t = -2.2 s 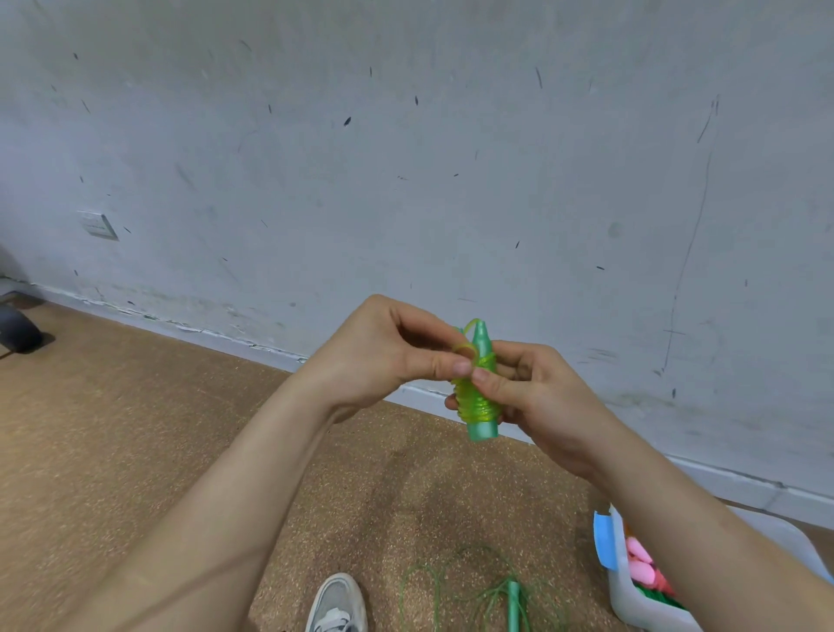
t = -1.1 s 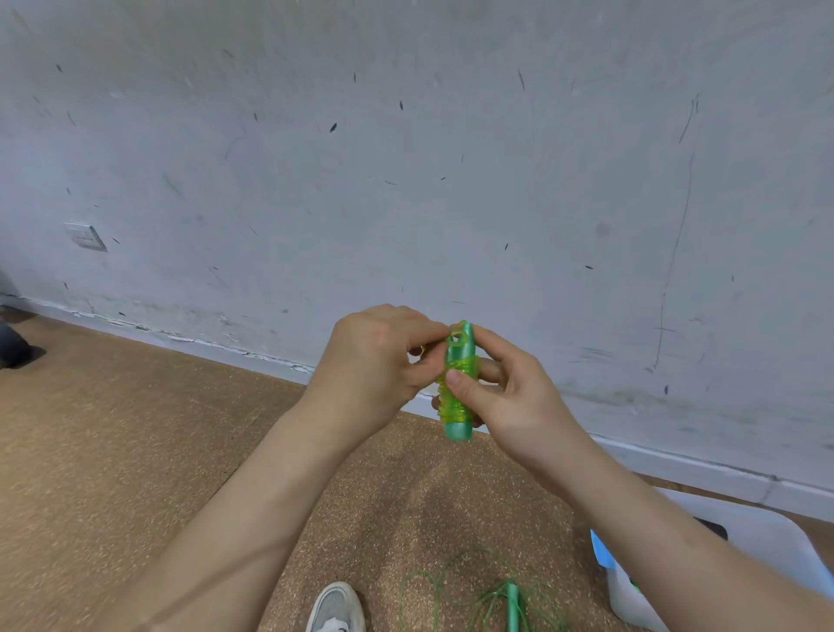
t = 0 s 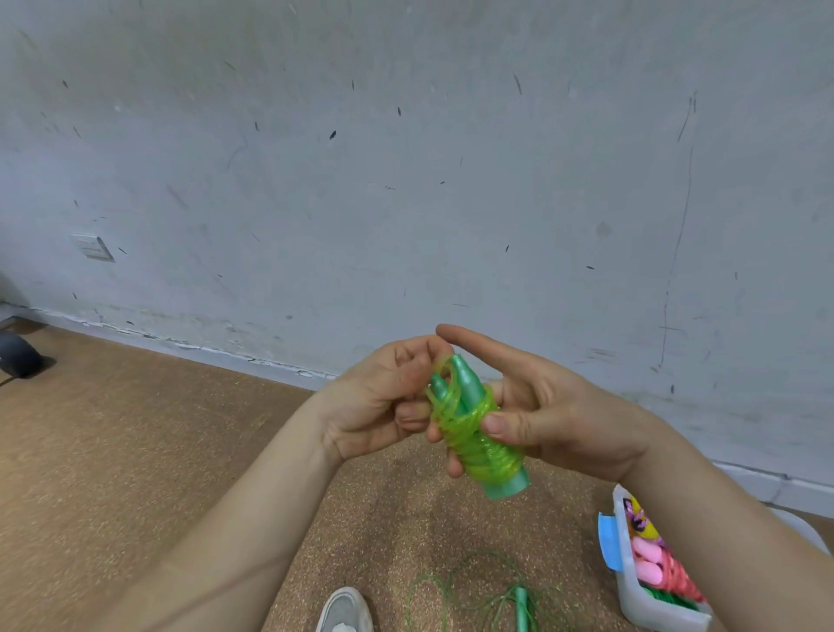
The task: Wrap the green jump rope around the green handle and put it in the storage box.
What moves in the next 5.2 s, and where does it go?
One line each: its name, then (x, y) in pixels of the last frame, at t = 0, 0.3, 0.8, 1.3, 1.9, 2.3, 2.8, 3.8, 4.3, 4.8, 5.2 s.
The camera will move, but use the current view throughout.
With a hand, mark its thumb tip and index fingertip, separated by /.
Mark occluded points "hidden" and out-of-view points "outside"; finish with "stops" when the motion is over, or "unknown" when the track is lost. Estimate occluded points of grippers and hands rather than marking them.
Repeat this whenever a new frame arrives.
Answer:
lime-green jump rope with green handles: (477, 430) (487, 451) (488, 444) (477, 383) (590, 377) (711, 474) (714, 592) (670, 597) stops
dark green jump rope with green handles: (508, 605) (508, 605) (508, 605) (508, 605) (508, 605) (508, 605) (508, 605) (508, 605) outside outside (469, 496)
left hand: (441, 364)/(459, 371) (483, 402)/(465, 400) (483, 409)/(481, 407) (461, 361)/(465, 312) (582, 401)/(536, 347) (698, 497)/(699, 448) (711, 587)/(704, 571) (542, 568)/(564, 570) outside/(490, 612) outside (434, 414)/(435, 419)
right hand: (466, 440)/(432, 335) (477, 455)/(430, 348) (472, 444)/(481, 383) (457, 360)/(449, 345) (567, 393)/(553, 364) (706, 479)/(681, 451) (722, 605)/(696, 575) (602, 581)/(593, 581) outside outside (552, 508)/(535, 459)

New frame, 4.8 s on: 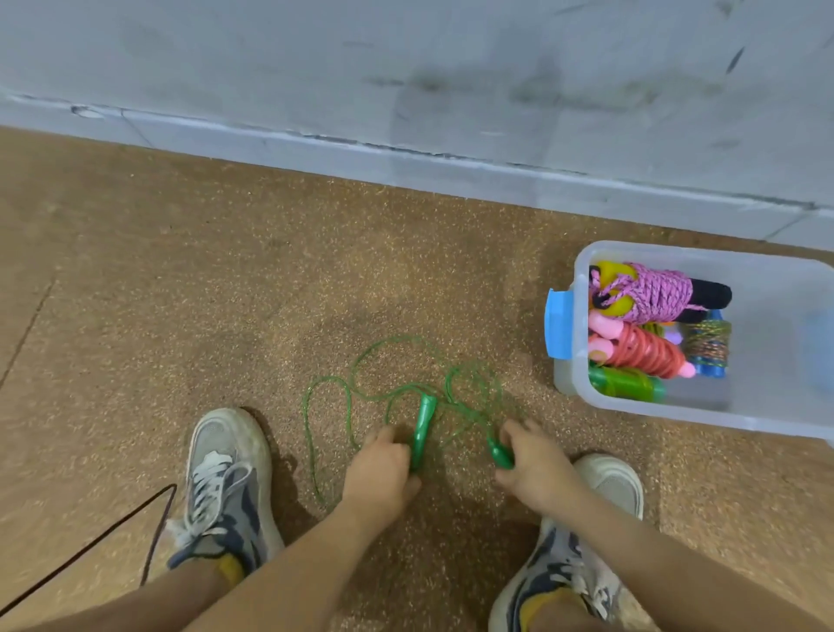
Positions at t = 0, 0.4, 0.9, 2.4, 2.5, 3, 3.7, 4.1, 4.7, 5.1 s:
dark green jump rope with green handles: (430, 424) (334, 313) hidden outside hidden outside outside outside (40, 589) outside
left hand: (414, 471)/(407, 459) (180, 161)/(183, 173) unknown
right hand: (493, 476)/(497, 447) (477, 322)/(455, 236) unknown

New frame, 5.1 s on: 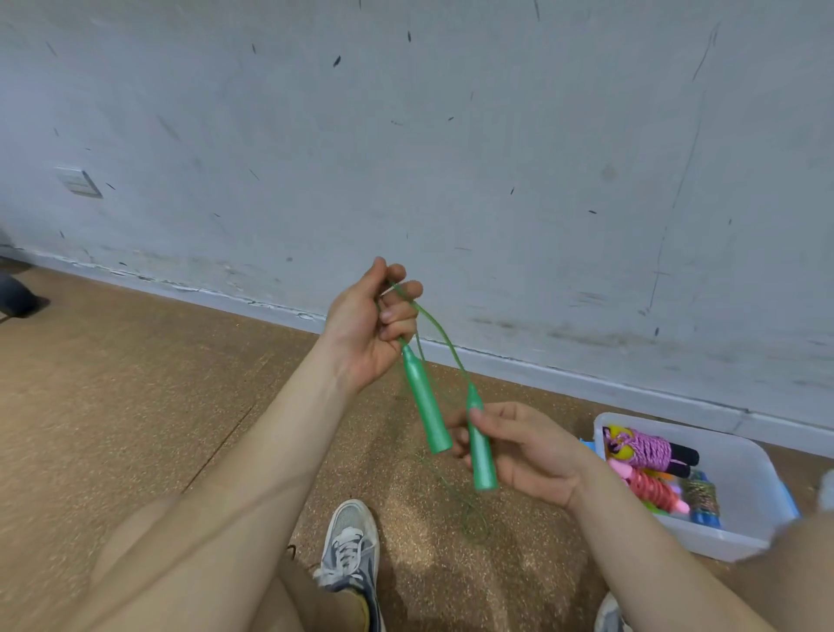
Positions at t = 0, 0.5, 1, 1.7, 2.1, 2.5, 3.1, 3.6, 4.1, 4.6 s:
dark green jump rope with green handles: (452, 417) (435, 411) (471, 374) (507, 349) (515, 299) (491, 345) (498, 366) (486, 353) (537, 310) (501, 371)
left hand: (385, 264)/(400, 278) (388, 283)/(396, 294) (353, 312)/(372, 345) (468, 326)/(479, 305) (473, 301)/(490, 298) (464, 354)/(481, 352) (490, 373)/(498, 367) (490, 327)/(476, 334) (506, 352)/(496, 362) (497, 355)/(496, 354)
right hand: (462, 416)/(442, 427) (417, 387)/(410, 397) (449, 385)/(464, 398) (497, 322)/(469, 370) (487, 318)/(495, 320) (488, 374)/(495, 348) (457, 386)/(477, 365) (475, 371)/(499, 361) (528, 326)/(554, 317) (496, 392)/(509, 365)

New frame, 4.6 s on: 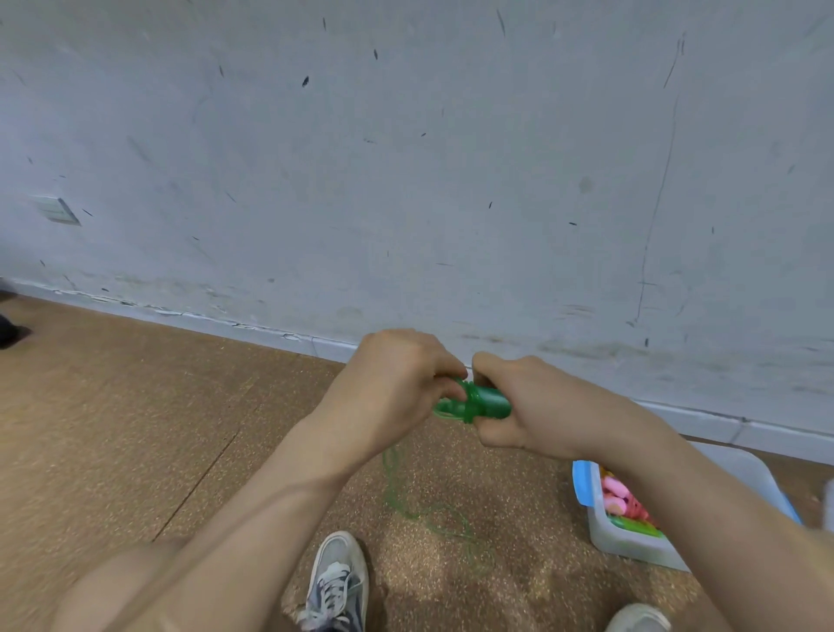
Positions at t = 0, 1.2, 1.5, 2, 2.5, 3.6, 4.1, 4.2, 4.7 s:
dark green jump rope with green handles: (473, 403) (493, 368) (494, 411) (498, 408) (478, 402) (504, 349) (489, 395) (489, 400) (483, 320)
left hand: (467, 386)/(467, 384) (455, 445)/(471, 425) (489, 395)/(487, 385) (505, 384)/(501, 385) (486, 360)/(478, 389) (485, 380)/(472, 379) (489, 358)/(480, 373) (488, 362)/(484, 378) (479, 342)/(494, 360)
right hand: (469, 426)/(482, 396) (483, 340)/(520, 354) (477, 360)/(495, 393) (493, 367)/(504, 392) (475, 344)/(488, 379) (490, 332)/(497, 318) (495, 349)/(470, 334) (495, 352)/(470, 343) (502, 320)/(493, 309)

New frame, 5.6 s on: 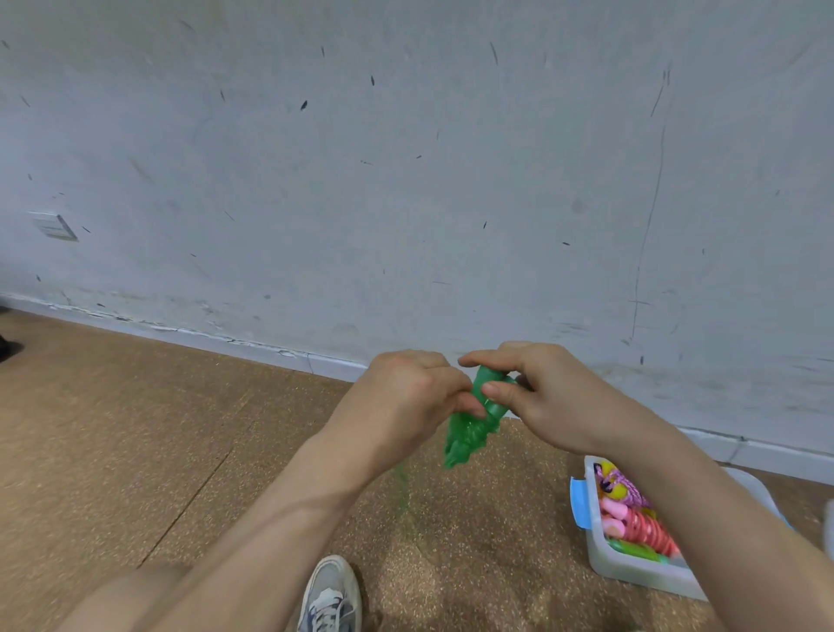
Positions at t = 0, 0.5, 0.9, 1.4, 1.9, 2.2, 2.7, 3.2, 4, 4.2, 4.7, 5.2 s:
dark green jump rope with green handles: (474, 417) (471, 405) (479, 348) (468, 404) (468, 414) (467, 429) (497, 375) (461, 417) (465, 428) (450, 384) (479, 384) (447, 423)
left hand: (485, 400)/(468, 403) (464, 369)/(476, 374) (490, 394)/(499, 402) (469, 383)/(450, 391) (452, 388)/(462, 382) (465, 387)/(469, 383) (481, 404)/(458, 410) (462, 373)/(464, 367) (453, 385)/(453, 380) (463, 366)/(477, 371) (482, 399)/(468, 400) (450, 384)/(452, 382)
right hand: (479, 380)/(453, 356) (489, 373)/(465, 358) (491, 347)/(501, 330) (471, 378)/(447, 350) (480, 376)/(455, 362) (477, 385)/(454, 376) (487, 371)/(492, 357) (472, 379)/(450, 364) (475, 384)/(460, 373) (492, 380)/(473, 356) (472, 375)/(480, 362) (465, 386)/(450, 377)

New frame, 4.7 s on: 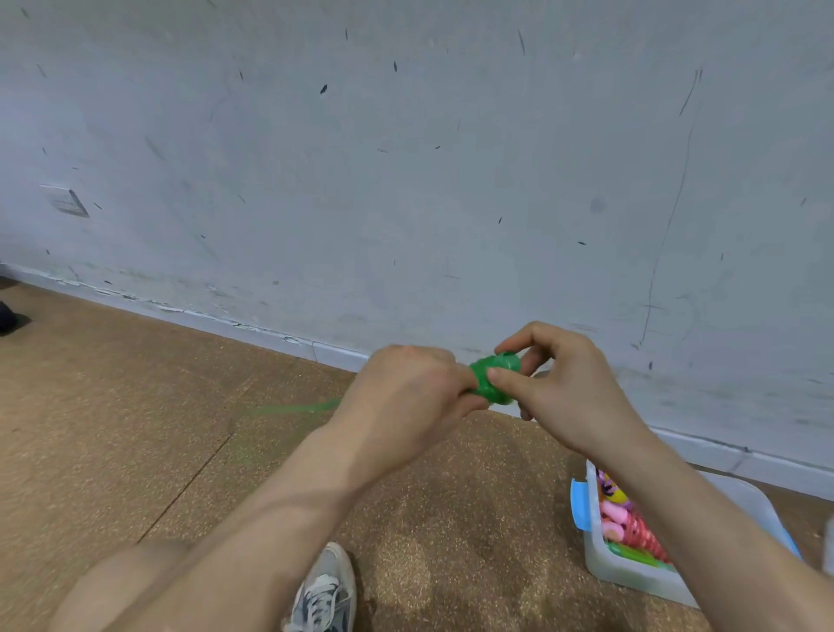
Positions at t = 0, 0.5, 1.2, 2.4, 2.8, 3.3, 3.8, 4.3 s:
dark green jump rope with green handles: (493, 378) (459, 415) (468, 355) (481, 384) (464, 393) (450, 397) (464, 352) (473, 368)
left hand: (496, 393)/(480, 394) (464, 377)/(466, 375) (469, 376)/(490, 386) (483, 407)/(466, 380) (454, 387)/(450, 383) (446, 366)/(439, 373) (436, 348)/(446, 348) (457, 377)/(452, 342)
right hand: (486, 369)/(495, 357) (479, 379)/(464, 370) (508, 345)/(494, 334) (474, 360)/(460, 370) (472, 393)/(458, 371) (468, 406)/(449, 358) (450, 360)/(447, 349) (473, 357)/(455, 353)

